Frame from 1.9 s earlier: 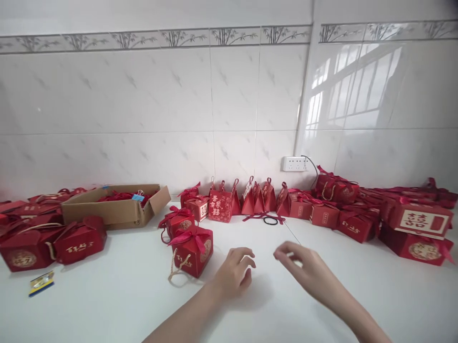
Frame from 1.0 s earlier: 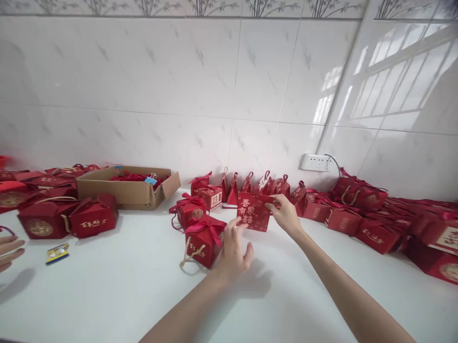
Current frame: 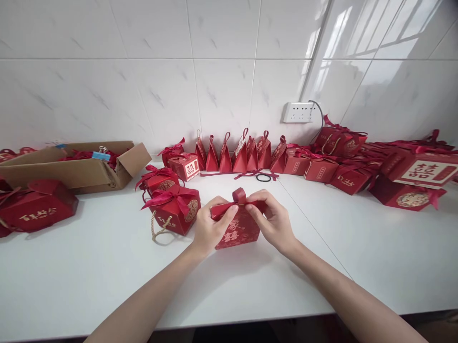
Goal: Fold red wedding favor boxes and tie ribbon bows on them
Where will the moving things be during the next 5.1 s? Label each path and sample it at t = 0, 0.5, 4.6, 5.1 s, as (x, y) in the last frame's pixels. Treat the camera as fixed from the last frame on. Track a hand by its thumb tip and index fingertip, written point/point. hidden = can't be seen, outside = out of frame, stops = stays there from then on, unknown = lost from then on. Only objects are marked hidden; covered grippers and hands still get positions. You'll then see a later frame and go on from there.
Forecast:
red floral favor box with loop tab: (238, 226) (254, 222) (245, 219) (245, 219)
left hand: (235, 205)/(231, 214) (254, 242)/(257, 208) (234, 209)/(228, 202) (233, 209)/(227, 201)
right hand: (249, 206)/(247, 204) (270, 222)/(244, 206) unknown

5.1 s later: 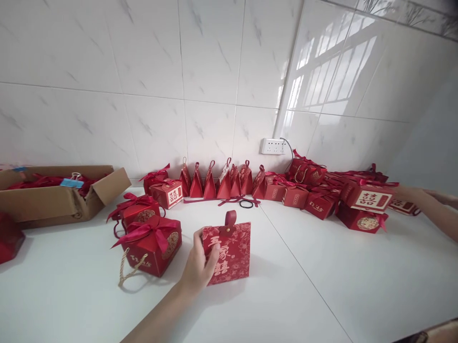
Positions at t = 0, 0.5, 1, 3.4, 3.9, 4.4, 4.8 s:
left hand: (216, 242)/(211, 233) (224, 320)/(218, 315) outside (213, 243)/(212, 230) (215, 245)/(215, 239) (229, 229)/(226, 228) (228, 231)/(225, 232)

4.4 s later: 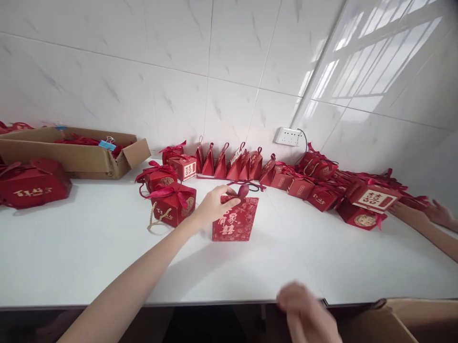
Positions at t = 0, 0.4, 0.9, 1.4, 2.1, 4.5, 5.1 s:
red floral favor box with loop tab: (235, 219) (234, 222) (232, 216) (235, 228) (235, 229) (249, 208) (226, 165)
left hand: (239, 199)/(236, 199) (238, 201)/(234, 203) (232, 204)/(231, 202) (230, 206)/(228, 194) (237, 207)/(236, 209) (241, 228)/(235, 202) (228, 227)/(238, 222)
right hand: (276, 294)/(277, 291) (242, 194)/(242, 200) (236, 213)/(242, 196) (245, 206)/(245, 206) (241, 209)/(241, 210) (254, 199)/(246, 205) (231, 170)/(233, 164)

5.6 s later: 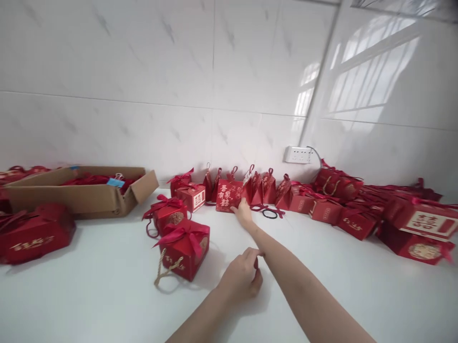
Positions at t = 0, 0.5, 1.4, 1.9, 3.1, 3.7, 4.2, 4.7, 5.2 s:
red favor box with ribbon and gold rope handles: (185, 250) (184, 250) (246, 255) (245, 255) (248, 256) (258, 253) (262, 254) (284, 317) (291, 330)
right hand: (232, 202)/(235, 199) (186, 267)/(202, 217) (264, 240)/(271, 260) (269, 236)/(271, 254) (271, 235)/(274, 251) (314, 221)/(325, 236) (328, 189)/(335, 202) (293, 158)/(281, 171) (410, 242)/(382, 239)

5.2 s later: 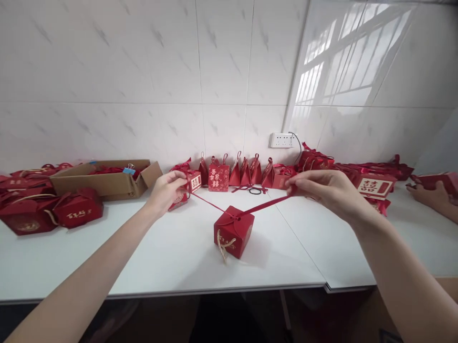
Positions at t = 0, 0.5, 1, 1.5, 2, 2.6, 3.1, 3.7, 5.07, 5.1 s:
red favor box with ribbon and gold rope handles: (234, 232) (233, 233) (231, 236) (231, 237) (234, 239) (235, 242) (235, 245) (235, 246) (236, 249) (236, 249)
left hand: (190, 182)/(187, 178) (177, 202)/(177, 200) (187, 213)/(187, 205) (222, 225)/(213, 232) (218, 229)/(206, 238) (219, 228)/(209, 238) (220, 235)/(220, 230) (224, 232)/(218, 237) (230, 223)/(233, 229) (230, 222)/(234, 229)
right hand: (291, 181)/(287, 184) (297, 210)/(296, 212) (275, 214)/(278, 212) (245, 226)/(249, 237) (250, 228)/(257, 239) (251, 223)/(249, 232) (234, 221)/(228, 226) (232, 222)/(229, 220) (235, 221)/(231, 222) (235, 221)/(232, 222)

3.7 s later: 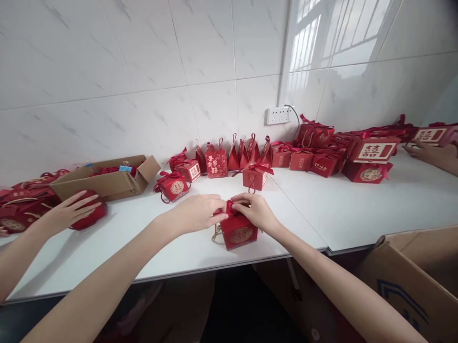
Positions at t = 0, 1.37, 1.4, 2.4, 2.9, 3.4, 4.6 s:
left hand: (226, 215)/(220, 220) (231, 205)/(235, 211) (231, 205)/(235, 211) (233, 208)/(239, 214) (230, 211)/(237, 220) (228, 225)/(229, 229) (228, 224)/(227, 228)
right hand: (233, 205)/(230, 203) (235, 203)/(232, 205) (235, 203)/(232, 205) (240, 211)/(239, 215) (242, 213)/(244, 219) (255, 211)/(255, 220) (242, 213)/(250, 223)

